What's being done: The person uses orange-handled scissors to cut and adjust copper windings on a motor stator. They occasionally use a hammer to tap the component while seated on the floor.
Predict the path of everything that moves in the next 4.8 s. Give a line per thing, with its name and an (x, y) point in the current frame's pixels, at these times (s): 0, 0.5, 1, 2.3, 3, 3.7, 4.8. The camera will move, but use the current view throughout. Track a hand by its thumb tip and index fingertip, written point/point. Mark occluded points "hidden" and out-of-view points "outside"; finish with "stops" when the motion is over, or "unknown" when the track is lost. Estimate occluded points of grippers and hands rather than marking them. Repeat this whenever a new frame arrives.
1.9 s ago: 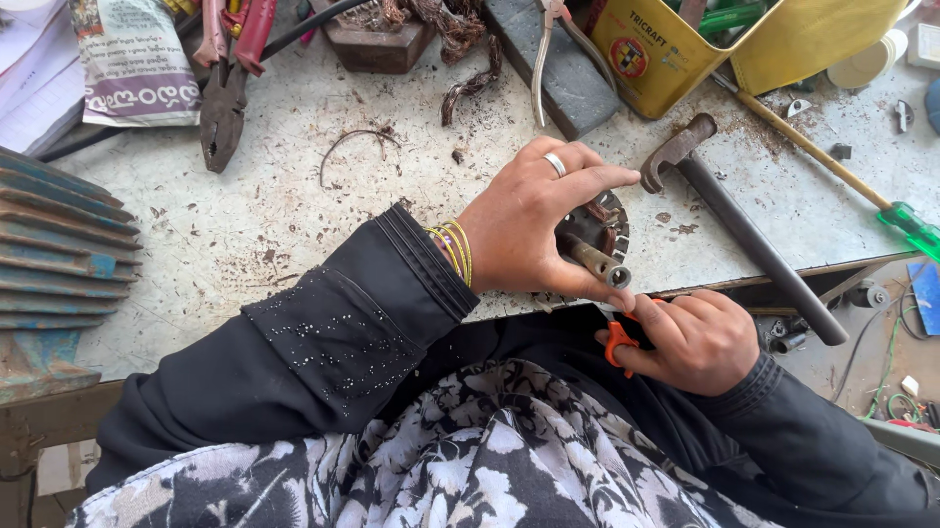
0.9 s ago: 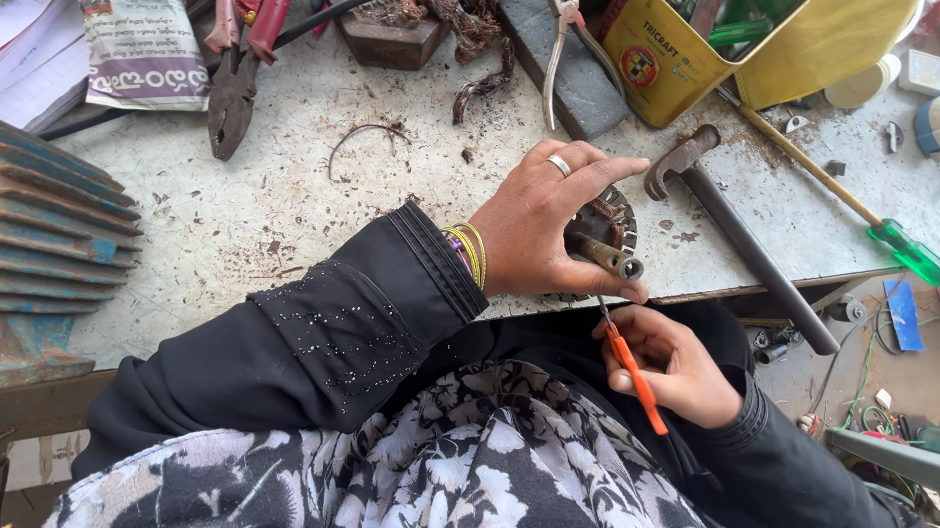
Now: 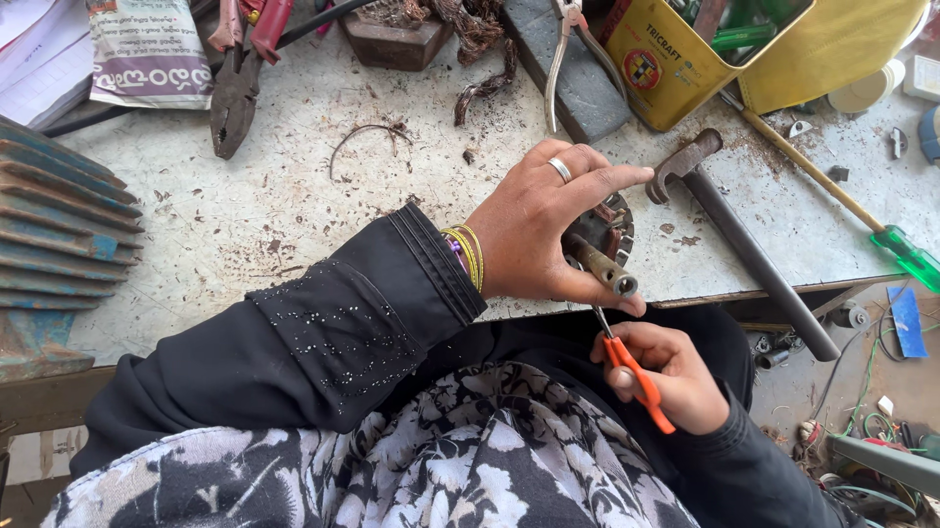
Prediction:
orange-handled scissors: (615, 346) (592, 353) (578, 350) (589, 358) (577, 354) (582, 349) (570, 347)
left hand: (632, 312)/(648, 171) (628, 322)/(656, 168) (626, 318)/(649, 164) (628, 318)/(656, 171) (625, 315)/(643, 174) (615, 302)/(632, 173) (617, 289)/(624, 148)
right hand: (613, 378)/(599, 357) (613, 375)/(573, 372) (575, 396)/(544, 355) (572, 393)/(567, 375) (553, 365)/(569, 362) (588, 392)/(556, 367) (534, 367)/(565, 344)

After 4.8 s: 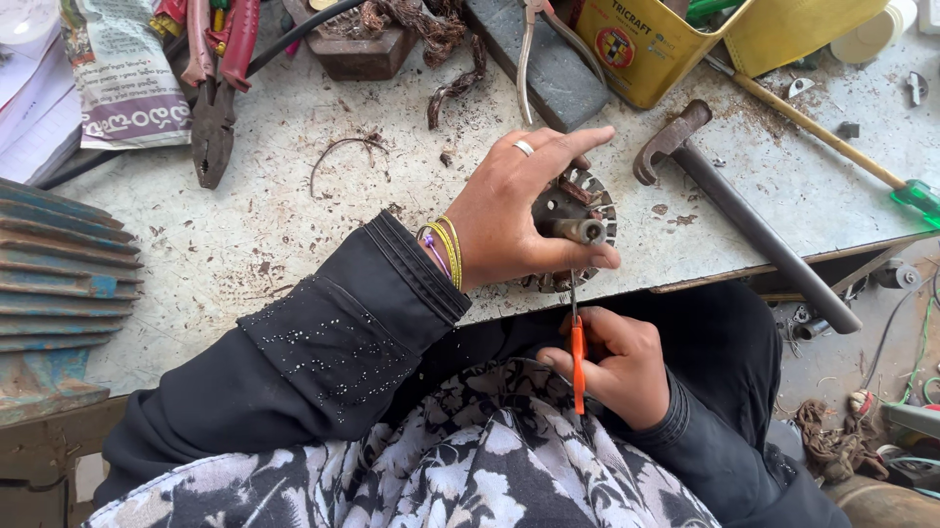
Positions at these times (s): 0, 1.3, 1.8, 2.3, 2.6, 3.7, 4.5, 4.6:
orange-handled scissors: (577, 337) (593, 359) (597, 362) (606, 370) (598, 361) (593, 354) (594, 337) (597, 337)
left hand: (610, 276)/(605, 130) (605, 270)/(606, 137) (602, 304)/(613, 135) (606, 301)/(617, 131) (604, 307)/(623, 136) (607, 307)/(623, 128) (613, 302)/(628, 131) (613, 305)/(630, 135)
right hand: (542, 360)/(573, 334) (570, 413)/(575, 368) (594, 408)/(576, 384) (618, 407)/(587, 397) (606, 398)/(587, 390) (593, 409)/(580, 373) (564, 383)/(584, 339) (565, 383)/(598, 328)

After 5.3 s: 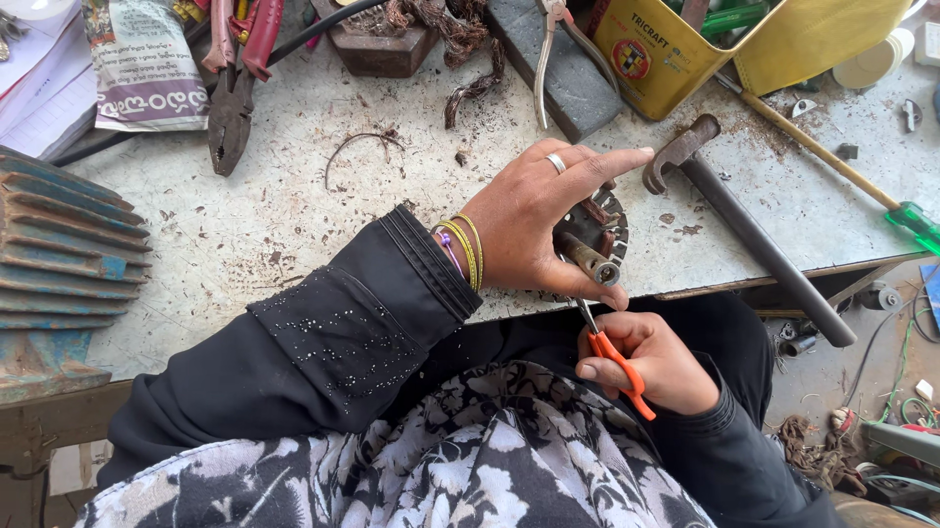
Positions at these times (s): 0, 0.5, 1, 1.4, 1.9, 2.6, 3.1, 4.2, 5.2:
orange-handled scissors: (599, 340) (587, 335) (569, 347) (586, 357) (619, 351) (588, 262) (600, 251) (576, 331) (580, 316)
round motor stator with shaft: (583, 238) (577, 236) (564, 252) (549, 241) (548, 237) (542, 254) (542, 252) (537, 239) (542, 244)
left hand: (616, 309)/(647, 146) (620, 295)/(636, 149) (616, 240)/(627, 167) (597, 200)/(610, 143) (615, 188)/(635, 172) (611, 235)/(598, 224) (611, 259)/(598, 226) (598, 253)/(596, 181) (611, 267)/(592, 188)
right hand: (582, 370)/(593, 371) (561, 353)/(592, 338) (557, 348)/(578, 334) (556, 393)/(582, 344) (583, 395)/(624, 316) (547, 295)/(612, 239) (590, 272)/(632, 224) (578, 384)/(604, 318) (578, 363)/(605, 291)

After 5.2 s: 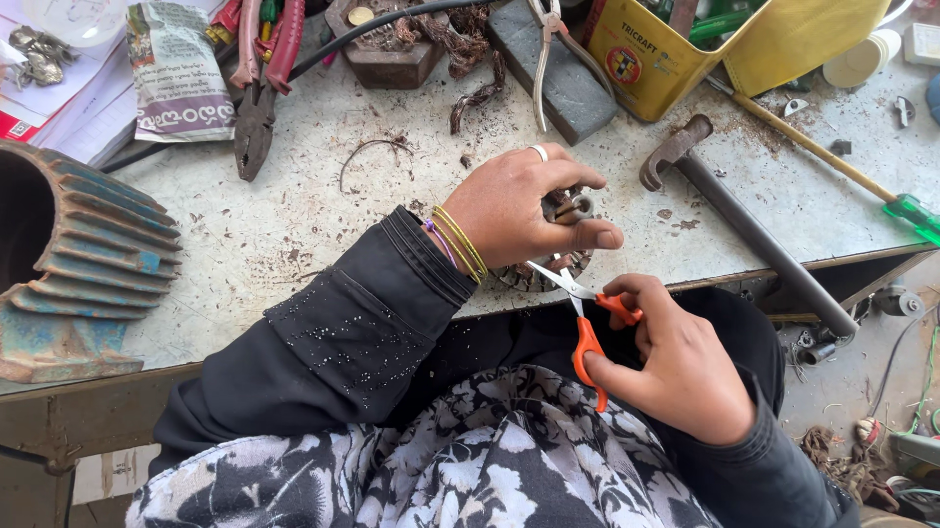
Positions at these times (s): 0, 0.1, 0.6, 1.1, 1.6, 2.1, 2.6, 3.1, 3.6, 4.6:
orange-handled scissors: (586, 311) (586, 313) (600, 301) (599, 288) (639, 283) (661, 280) (652, 289) (643, 302) (625, 303) (602, 269)
round motor stator with shaft: (546, 241) (547, 241) (547, 237) (546, 223) (570, 226) (582, 234) (581, 239) (585, 244) (571, 247) (545, 205)
left hand: (612, 258)/(594, 188) (615, 260)/(594, 187) (612, 215)/(586, 191) (598, 174)/(569, 198) (577, 286)/(593, 201) (606, 284)/(591, 192) (595, 298)/(595, 198) (592, 312)/(589, 214) (599, 198)/(587, 203) (585, 233)/(581, 167)
right hand: (584, 357)/(610, 287) (583, 359)/(603, 288) (621, 368)/(631, 276) (580, 310)/(603, 270) (614, 289)/(637, 256) (644, 274)/(643, 254) (621, 281)/(638, 259) (610, 301)/(629, 272) (590, 302)/(617, 271) (570, 270)/(591, 235)

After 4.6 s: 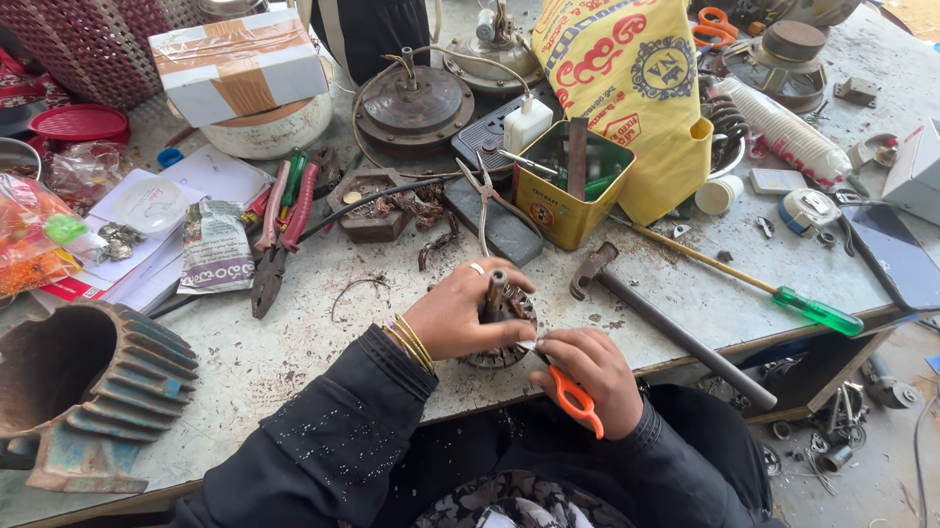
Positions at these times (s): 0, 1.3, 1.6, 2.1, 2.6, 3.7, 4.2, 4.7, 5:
orange-handled scissors: (555, 374) (550, 372) (550, 373) (557, 373) (558, 374) (498, 359) (484, 351) (502, 363) (528, 367)
round motor stator with shaft: (496, 323) (489, 326) (489, 326) (493, 326) (504, 325) (442, 318) (457, 322) (476, 326) (476, 326)
left hand: (531, 342)/(525, 291) (472, 277)/(507, 260) (482, 261)/(494, 250) (502, 274)/(509, 267) (527, 374)/(530, 266) (449, 369)/(472, 281) unknown
right hand: (530, 378)/(541, 345) (530, 372)/(542, 347) (531, 371)/(543, 349) (541, 370)/(550, 351) (541, 370)/(550, 349) (496, 367)/(504, 336) (485, 351)/(490, 328) (503, 369)/(510, 337) (523, 374)/(534, 348)

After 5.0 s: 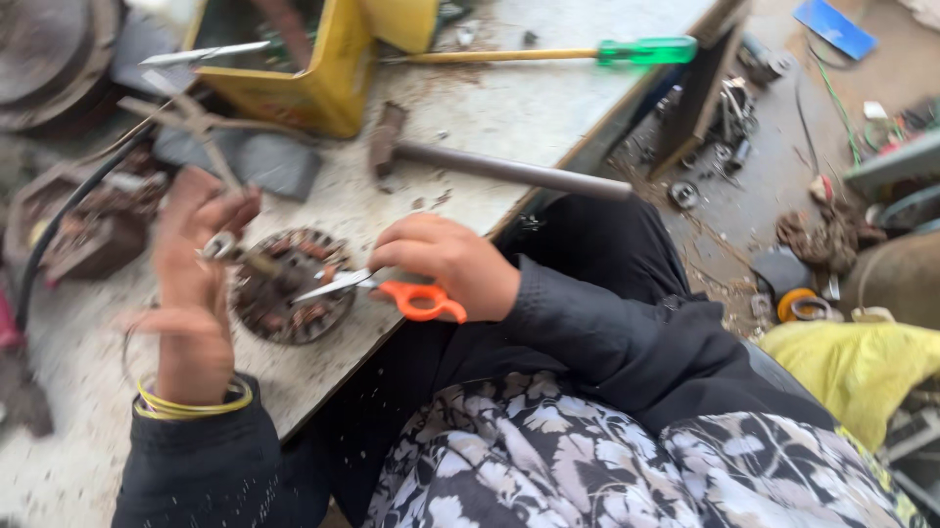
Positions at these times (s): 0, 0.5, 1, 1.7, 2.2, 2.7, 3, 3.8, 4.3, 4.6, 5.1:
orange-handled scissors: (382, 289) (395, 272) (384, 272) (394, 307) (408, 298) (437, 270) (443, 261) (441, 245) (449, 242) (439, 248) (443, 279)
round motor stator with shaft: (292, 285) (308, 271) (310, 275) (312, 294) (320, 304) (333, 296) (336, 291) (349, 279) (355, 275) (345, 278) (349, 285)
left hand: (158, 322)/(211, 200) (345, 325)/(298, 209) (346, 332)/(309, 228) (347, 369)/(304, 256) (360, 376)/(325, 270) (377, 332)/(310, 278) (384, 324)/(314, 271) (398, 306)/(328, 253) (407, 303)/(319, 237) (400, 304)/(310, 244) (394, 323)/(307, 225)
right hand: (382, 299)/(375, 268) (387, 288)/(382, 254) (383, 291)/(381, 253) (386, 322)/(375, 281) (399, 315)/(384, 274) (415, 286)/(411, 248) (411, 274)/(413, 249) (405, 256)/(416, 249) (419, 252)/(428, 251) (411, 257)/(418, 254) (425, 295)/(422, 266)

